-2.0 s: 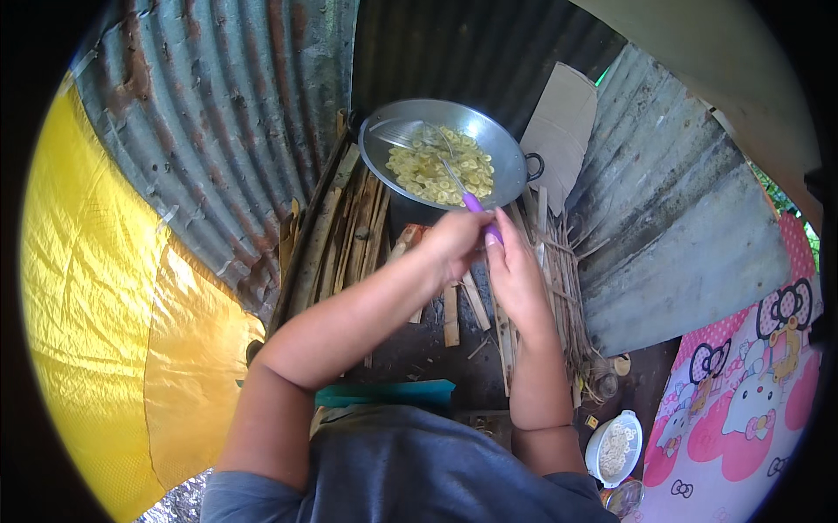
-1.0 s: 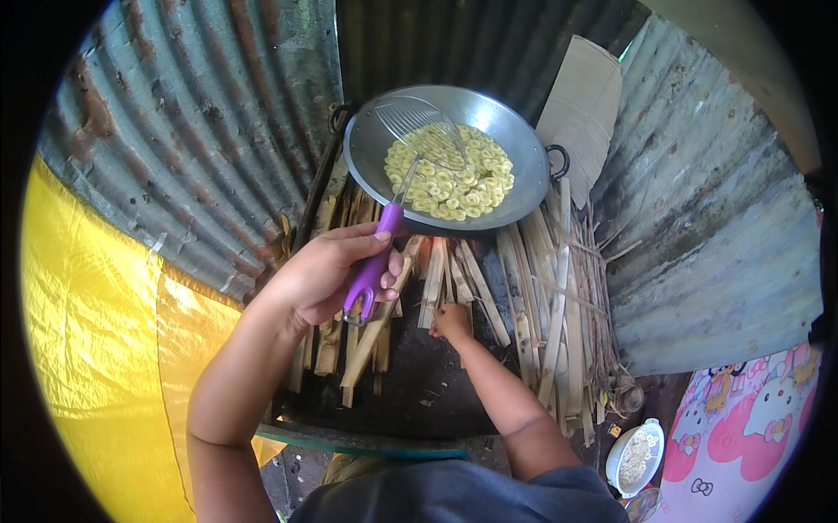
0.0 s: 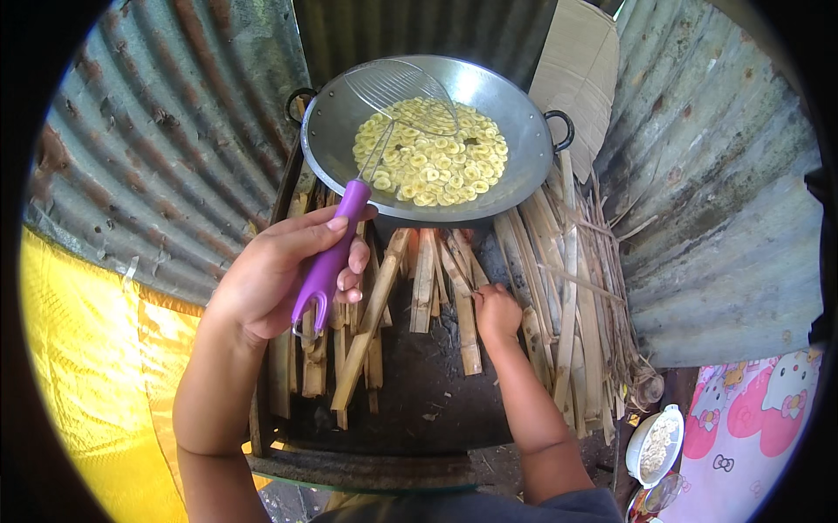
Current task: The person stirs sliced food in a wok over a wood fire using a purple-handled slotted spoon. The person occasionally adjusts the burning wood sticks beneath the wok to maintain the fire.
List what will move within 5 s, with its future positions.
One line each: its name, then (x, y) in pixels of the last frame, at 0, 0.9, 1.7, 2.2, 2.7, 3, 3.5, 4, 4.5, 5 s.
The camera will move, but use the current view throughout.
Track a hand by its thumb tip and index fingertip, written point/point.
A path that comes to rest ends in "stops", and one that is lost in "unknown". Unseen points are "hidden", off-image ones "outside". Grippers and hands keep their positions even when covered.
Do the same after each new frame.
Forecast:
purple-handled wire slotted spoon: (361, 182) (351, 191) (367, 190) (371, 190) (373, 188) (375, 190) (364, 194) (363, 199) (358, 203) (362, 190)
flat tan wood stick: (467, 327) (467, 327) (474, 301) (459, 295) stops
right hand: (475, 295)/(482, 294) (479, 333)/(489, 331) (483, 316)/(492, 315) (497, 301)/(504, 289) (497, 285)/(504, 271) (495, 288)/(503, 274) (501, 319)/(502, 315) (507, 319)/(513, 325) (473, 308)/(484, 313) (457, 297)/(467, 301)

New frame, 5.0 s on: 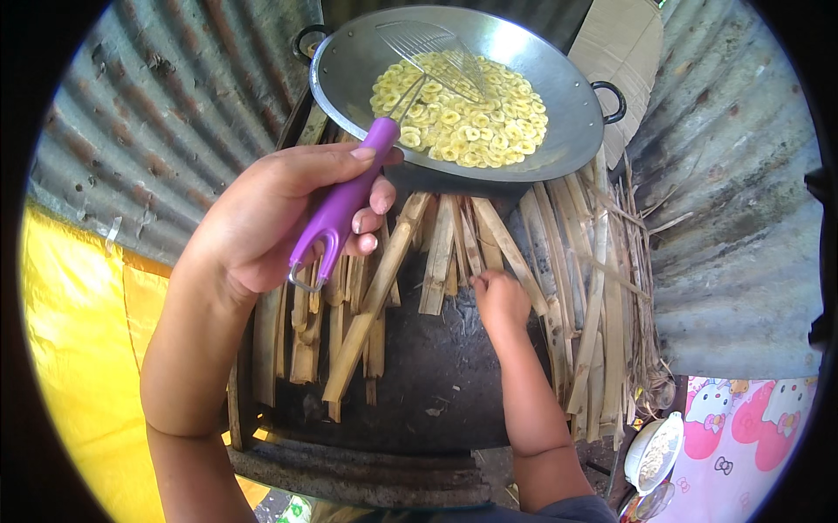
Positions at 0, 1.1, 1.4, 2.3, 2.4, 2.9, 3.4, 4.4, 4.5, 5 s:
purple-handled wire slotted spoon: (389, 122) (398, 119) (394, 117) (411, 112) (409, 110) (409, 114) (409, 118) (397, 131) (397, 130) (407, 115)
flat tan wood stick: (492, 259) (492, 259) (505, 282) (508, 276) (508, 274) (511, 265) (502, 285) stops
left hand: (364, 148)/(394, 159) (369, 152)/(403, 158) (362, 146)/(400, 157) (378, 139)/(415, 148) (375, 139)/(412, 147) (376, 143)/(415, 151) (374, 150)/(413, 155) (366, 163)/(405, 172) (364, 161)/(403, 170) (375, 144)/(410, 155)
right hand: (476, 277)/(485, 282) (504, 269)/(517, 265) (501, 309)/(515, 305) (503, 303)/(520, 297) (503, 302)/(521, 295) (508, 271)/(519, 262) (445, 292)/(459, 297) (429, 297)/(432, 302) (433, 298)/(433, 303) (454, 285)/(451, 279)

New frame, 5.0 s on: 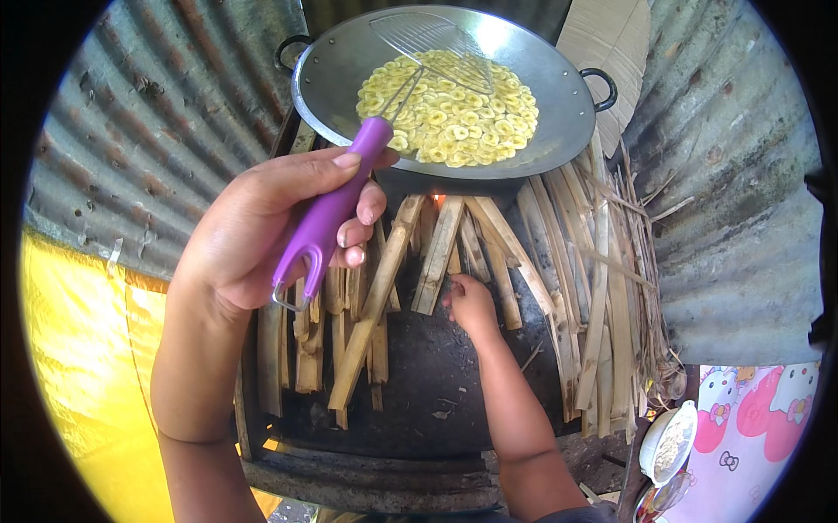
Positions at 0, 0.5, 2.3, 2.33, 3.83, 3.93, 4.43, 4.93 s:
purple-handled wire slotted spoon: (380, 120) (392, 116) (574, 139) (576, 143) (561, 76) (528, 93) (496, 89) (519, 122)
left hand: (349, 153)/(388, 161) (363, 141)/(394, 155) (592, 334)/(587, 290) (591, 327)/(587, 287) (566, 283)/(562, 229) (570, 284)/(565, 228) (562, 235)/(551, 200) (620, 280)/(612, 250)
right hand: (455, 286)/(452, 280) (471, 288)/(480, 277) (655, 255)/(648, 207) (659, 265)/(653, 216) (601, 135)/(598, 124) (586, 151)/(582, 138) (553, 124)/(552, 108) (648, 252)/(637, 201)

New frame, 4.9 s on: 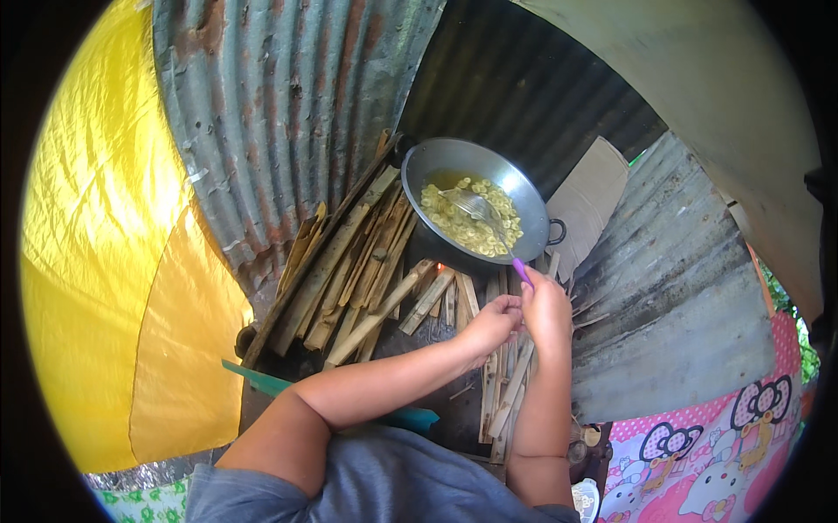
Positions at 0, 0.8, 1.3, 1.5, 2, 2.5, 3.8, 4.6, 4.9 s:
purple-handled wire slotted spoon: (498, 235) (530, 237) (535, 208) (528, 213) (499, 247) (510, 241) (508, 222) (492, 238) (509, 249)
left hand: (523, 310)/(525, 303) (523, 309)/(527, 295) (514, 296)/(516, 279) (516, 297)/(518, 281) (531, 309)/(533, 298) (527, 317)/(531, 304) (517, 296)/(515, 284) (530, 307)/(532, 296) (521, 309)/(521, 295)
right hand: (531, 289)/(533, 273) (557, 272)/(559, 261) (553, 254)/(553, 248) (540, 249)/(543, 243) (540, 293)/(542, 279) (548, 291)/(550, 277) (535, 249)/(537, 242) (535, 284)/(537, 271) (546, 290)/(548, 276)

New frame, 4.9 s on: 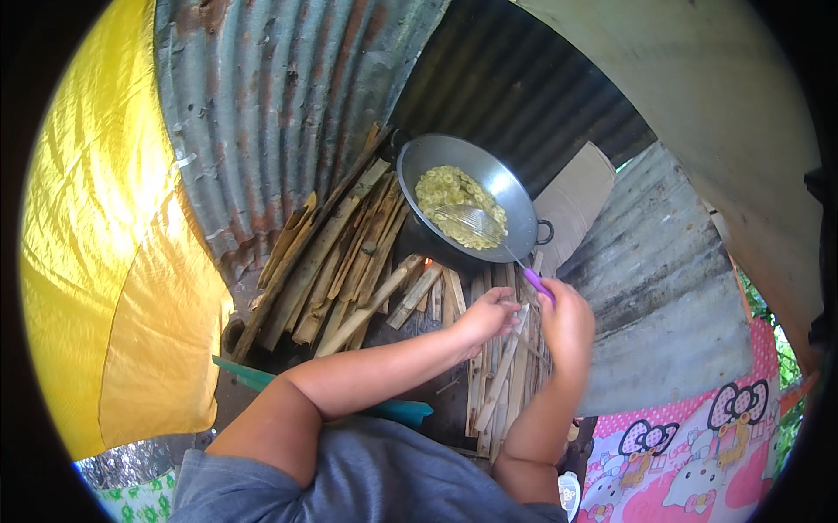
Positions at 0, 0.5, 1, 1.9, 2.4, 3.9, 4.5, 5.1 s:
purple-handled wire slotted spoon: (504, 248) (515, 236) (517, 221) (491, 232) (513, 246) (502, 246) (504, 239) (540, 222)
right hand: (538, 289)/(541, 276) (550, 277)/(552, 266) (541, 257)/(540, 253) (522, 282)/(523, 266) (541, 298)/(543, 281) (537, 293)/(539, 276) (529, 285)/(530, 270) (549, 266)/(554, 257)

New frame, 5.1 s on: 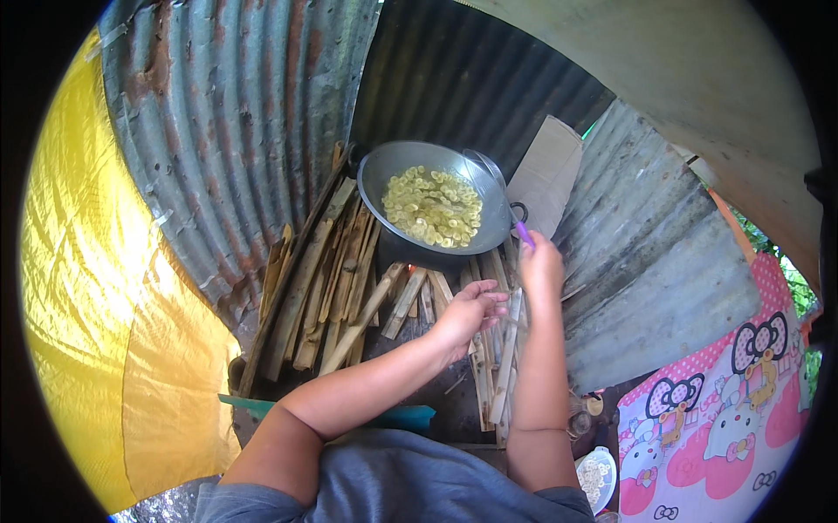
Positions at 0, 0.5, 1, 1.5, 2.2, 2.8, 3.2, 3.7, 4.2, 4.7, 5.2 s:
purple-handled wire slotted spoon: (507, 205) (502, 196) (478, 234) (477, 244) (510, 205) (490, 197) (476, 231) (465, 237) (479, 234) (476, 219) (462, 209)
left hand: (494, 298)/(495, 284) (487, 284)/(485, 273) (488, 291)/(488, 280) (490, 297)/(489, 283) (495, 299)/(494, 283) (480, 280)/(476, 267) (479, 283)/(478, 273) (484, 290)/(483, 277) (495, 298)/(495, 281) (482, 294)/(483, 276) (469, 283)/(467, 268)
right hand: (524, 247)/(528, 237) (516, 230)/(522, 223) (525, 278)/(524, 262) (515, 285)/(511, 267) (532, 247)/(536, 236) (506, 230)/(509, 223) (515, 267)/(514, 251) (505, 277)/(504, 261) (516, 275)/(516, 260) (502, 250)/(505, 243) (479, 237)/(481, 228)

